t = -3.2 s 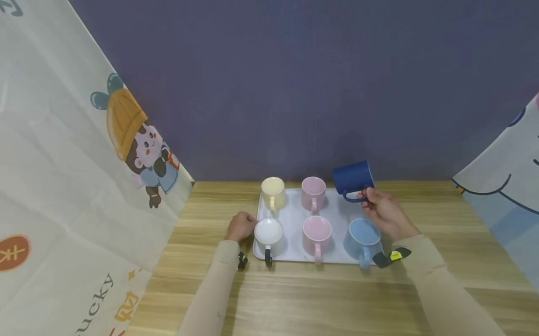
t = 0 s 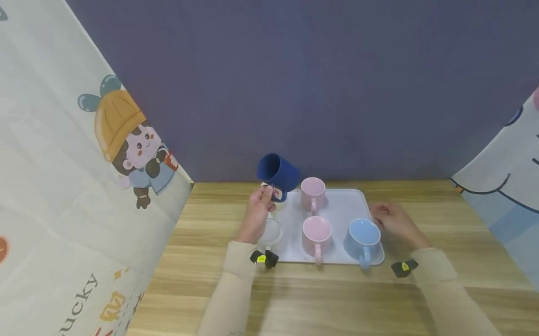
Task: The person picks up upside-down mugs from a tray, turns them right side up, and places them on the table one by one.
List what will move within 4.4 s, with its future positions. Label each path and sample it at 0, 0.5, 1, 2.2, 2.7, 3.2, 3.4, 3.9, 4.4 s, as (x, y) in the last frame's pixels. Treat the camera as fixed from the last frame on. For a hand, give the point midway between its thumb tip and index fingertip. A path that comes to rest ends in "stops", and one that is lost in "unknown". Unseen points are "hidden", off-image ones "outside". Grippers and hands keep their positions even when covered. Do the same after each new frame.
dark blue mug: (280, 174) (242, 180) (238, 190) (244, 191) stops
left hand: (276, 191) (241, 198) (238, 205) (243, 202) (247, 201) (269, 210) (270, 211) (274, 208) (275, 201)
right hand: (378, 212) (384, 243) (384, 243) (383, 243) (383, 243) (383, 243) (383, 243) (384, 235) (385, 221)

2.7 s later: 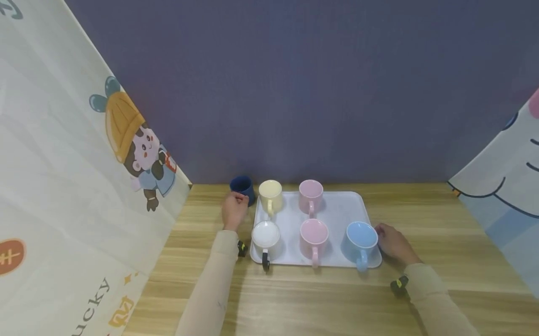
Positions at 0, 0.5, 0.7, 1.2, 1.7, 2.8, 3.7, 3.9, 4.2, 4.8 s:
pale yellow mug: (271, 196) (271, 196) (271, 196) (271, 196) (275, 186) (276, 173) (283, 166) (286, 164) (289, 162) (295, 161)
left hand: (247, 199) (270, 207) (271, 208) (275, 205) (275, 198) (271, 185) (276, 179) (279, 178) (281, 177) (288, 177)
right hand: (382, 235) (382, 235) (382, 235) (383, 227) (383, 213) stops

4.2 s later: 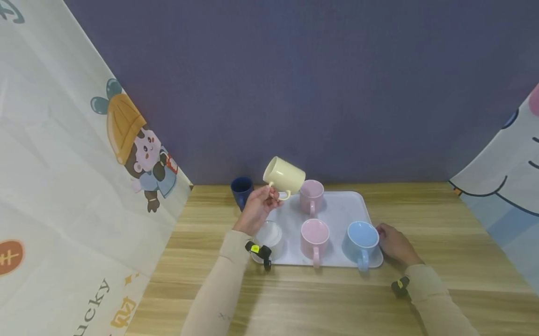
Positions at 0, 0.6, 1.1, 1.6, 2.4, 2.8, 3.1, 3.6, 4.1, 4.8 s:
pale yellow mug: (284, 175) (290, 176) (294, 176) (298, 180) (306, 183) (310, 182) (324, 180) (360, 180) (380, 189) (386, 196)
left hand: (274, 190) (281, 191) (286, 190) (289, 194) (296, 197) (304, 198) (289, 198) (257, 219) (255, 231) (256, 232)
right hand: (383, 234) (383, 234) (387, 226) (346, 202) (319, 199) (324, 196) (335, 197) (366, 195) (387, 200) (397, 207)

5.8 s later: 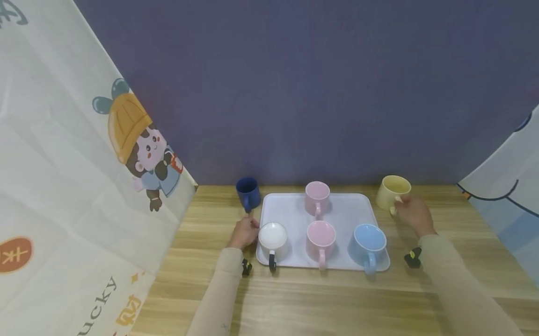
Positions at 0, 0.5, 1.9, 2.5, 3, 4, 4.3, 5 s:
light blue mug: (367, 244) (367, 244) (366, 242) (366, 240) (365, 227) (364, 190) (362, 187) (349, 181)
right hand: (404, 201) (393, 223) (371, 264) (377, 260) (377, 240) (377, 201) (375, 198) (369, 195)

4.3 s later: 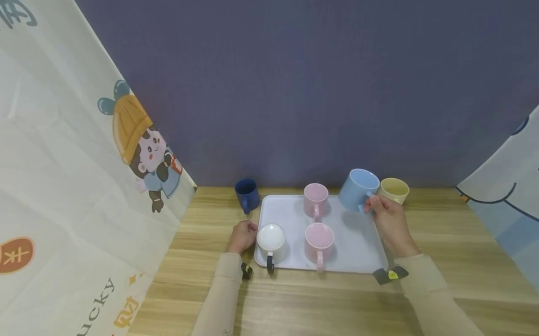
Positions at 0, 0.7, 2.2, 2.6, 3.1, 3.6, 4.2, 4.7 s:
light blue mug: (359, 189) (346, 183) (330, 179) (325, 183) (319, 182) (264, 179) (221, 196) (223, 206)
left hand: (260, 233) (259, 234) (325, 197) (321, 198) (312, 198) (265, 196) (223, 210) (223, 218)
right hand: (373, 201) (367, 197) (351, 195) (345, 199) (338, 206) unknown

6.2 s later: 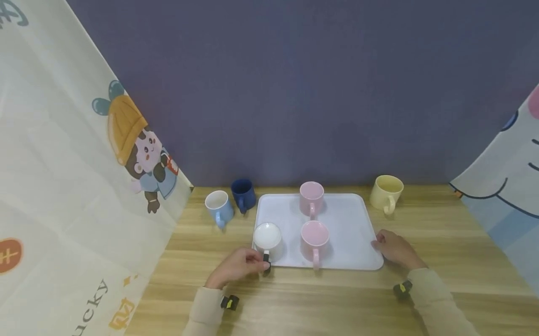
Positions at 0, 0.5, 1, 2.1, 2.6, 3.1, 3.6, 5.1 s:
white mug with black handle: (269, 241) (269, 239) (273, 235) (282, 192) (284, 188) (294, 189) (292, 185) (305, 190)
left hand: (266, 267) (274, 259) (274, 251) (282, 206) (284, 200) (288, 204) (285, 200) (299, 206)
right hand: (380, 245) (381, 245) (381, 245) (380, 245) (380, 246) (380, 245) (380, 245) (323, 208)

